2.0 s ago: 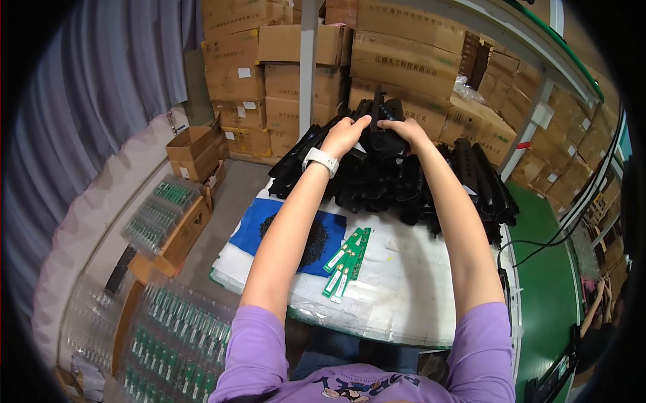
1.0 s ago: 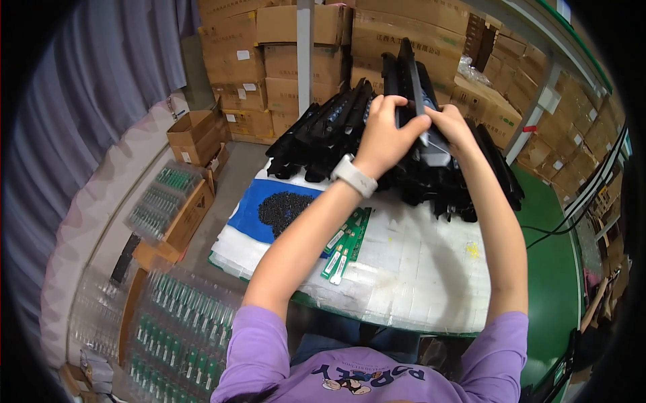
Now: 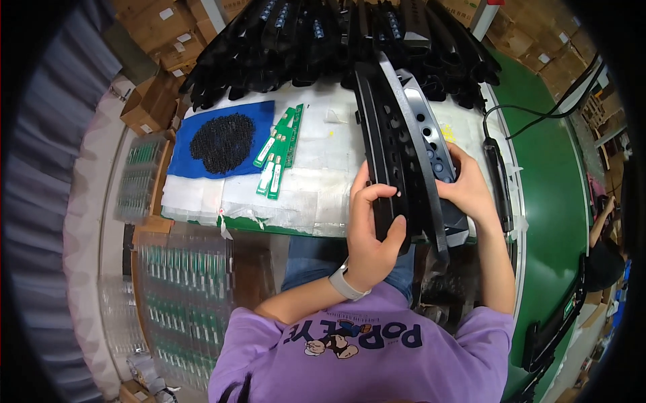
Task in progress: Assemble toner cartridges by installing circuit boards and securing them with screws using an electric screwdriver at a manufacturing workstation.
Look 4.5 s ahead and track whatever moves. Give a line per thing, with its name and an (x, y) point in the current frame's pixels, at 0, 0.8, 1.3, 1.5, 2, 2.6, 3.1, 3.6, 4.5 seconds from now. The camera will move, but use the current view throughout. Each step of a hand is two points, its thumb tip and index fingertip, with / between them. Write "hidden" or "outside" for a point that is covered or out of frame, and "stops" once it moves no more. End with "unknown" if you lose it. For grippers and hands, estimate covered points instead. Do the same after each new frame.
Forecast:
long black plastic housing: (384, 156) (353, 193) (370, 211) stops
long black plastic housing: (412, 156) (386, 151) (388, 160) (383, 157) (381, 170) (381, 160) (377, 163) (385, 161) (376, 182)
long black plastic housing: (434, 151) (388, 114) (394, 122) (389, 120) (387, 120) (390, 123) (390, 123) (390, 123) (389, 153)
dark button strip: hidden (396, 134) hidden hidden hidden (371, 139) (382, 161) (388, 165) (390, 183)
left hand: (398, 218)/(393, 189) (311, 253)/(312, 253) (357, 199)/(367, 183) (353, 142)/(359, 127) (356, 152)/(356, 144) (370, 157)/(373, 119) (364, 154)/(364, 149) (368, 176)/(370, 165) (366, 184)/(372, 167)
right hand: (427, 182)/(433, 146) (428, 142)/(402, 97) (414, 146)/(408, 129) (399, 134)/(397, 127) (389, 134)/(391, 132) (392, 139)/(391, 134) (402, 167)/(401, 157) (417, 173)/(415, 164) (430, 170)/(432, 155)

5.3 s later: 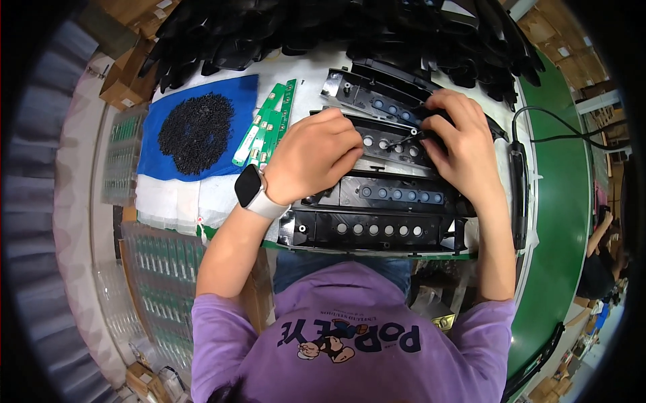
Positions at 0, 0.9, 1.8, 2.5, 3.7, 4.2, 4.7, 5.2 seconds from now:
long black plastic housing: (389, 146) (387, 153) (387, 153) (390, 154) (392, 159) (391, 174) stops
long black plastic housing: (404, 109) (402, 113) (402, 113) (402, 113) (399, 122) (402, 138) stops
long black plastic housing: (416, 84) (416, 84) (416, 84) (416, 84) (424, 87) (418, 94) stops
dark button strip: (406, 139) (385, 136) (394, 153) (401, 153) (396, 179) stops
left hand: (356, 152)/(353, 147) (358, 137)/(359, 124) (357, 153)/(363, 145) (357, 170)/(373, 146) (363, 163)/(367, 122) (360, 170)/(366, 133) stops
right hand: (434, 138)/(434, 125) (416, 163)/(417, 144) (436, 164)/(444, 157) (439, 169)/(446, 160) (466, 105)/(468, 89) (459, 100)/(453, 86) (449, 123)/(445, 112) (460, 128)/(456, 116)

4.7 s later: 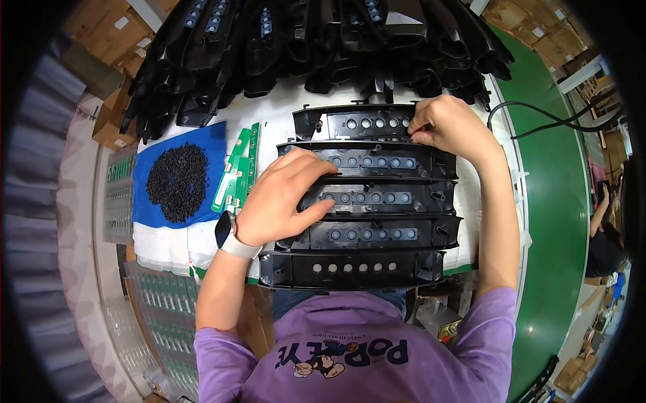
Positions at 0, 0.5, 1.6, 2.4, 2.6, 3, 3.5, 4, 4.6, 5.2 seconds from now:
dark button strip: hidden hidden hidden (406, 128) (381, 142) (365, 133) (372, 120) (378, 124) (371, 131) (371, 131)
left hand: (329, 203)/(331, 170) (329, 202)/(330, 170) (328, 202)/(331, 173) (365, 177)/(354, 96) (381, 167)/(385, 130) (350, 141)/(352, 117) (346, 134)/(347, 117) (356, 154)/(352, 126) (337, 209)/(348, 151) (346, 292)/(356, 244)
right hand: (421, 138)/(415, 128) (433, 142)/(426, 130) (431, 139)/(432, 135) (432, 142)/(436, 135) (422, 142)/(422, 137) (418, 146)/(414, 127) (426, 118)/(420, 107) (416, 118)/(412, 111) (415, 113)/(411, 96) (411, 117)/(401, 106)

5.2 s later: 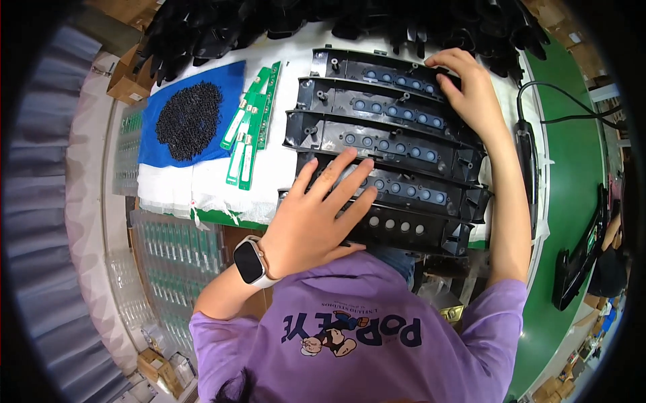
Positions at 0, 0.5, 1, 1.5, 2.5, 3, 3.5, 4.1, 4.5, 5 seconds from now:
long black plastic housing: (376, 222) (369, 234) outside hidden hidden hidden hidden hidden hidden hidden
long black plastic housing: (390, 187) (390, 187) (390, 187) (390, 187) (373, 196) (386, 202) stops
long black plastic housing: (384, 145) (384, 145) (384, 145) (384, 145) (374, 155) (382, 161) stops
long black plastic housing: (389, 110) (389, 110) (389, 110) (389, 110) (377, 117) (391, 121) stops
green circuit board: (240, 148) (240, 148) (240, 148) (240, 148) (242, 145) (240, 157) (253, 133) (400, 61) (436, 18) (457, 11)
green circuit board: (250, 153) (250, 153) (250, 153) (250, 153) (250, 145) (249, 157) (271, 132) (402, 67) (443, 35) (345, 20)
left hand: (356, 248)/(374, 194) (336, 255)/(338, 245) outside outside (253, 164)/(234, 165) (248, 170)/(237, 167) (270, 163)/(265, 161) (390, 99)/(378, 96) (419, 54)/(409, 47) (325, 46)/(322, 44)
right hand: (444, 75)/(434, 62) (452, 72)/(448, 60) (460, 65)/(457, 61) (449, 74)/(447, 68) (391, 203)/(363, 148) (406, 99)/(415, 59) (359, 136)/(354, 120) (405, 73)/(398, 75) (447, 34)/(428, 25) (463, 24)/(460, 22)

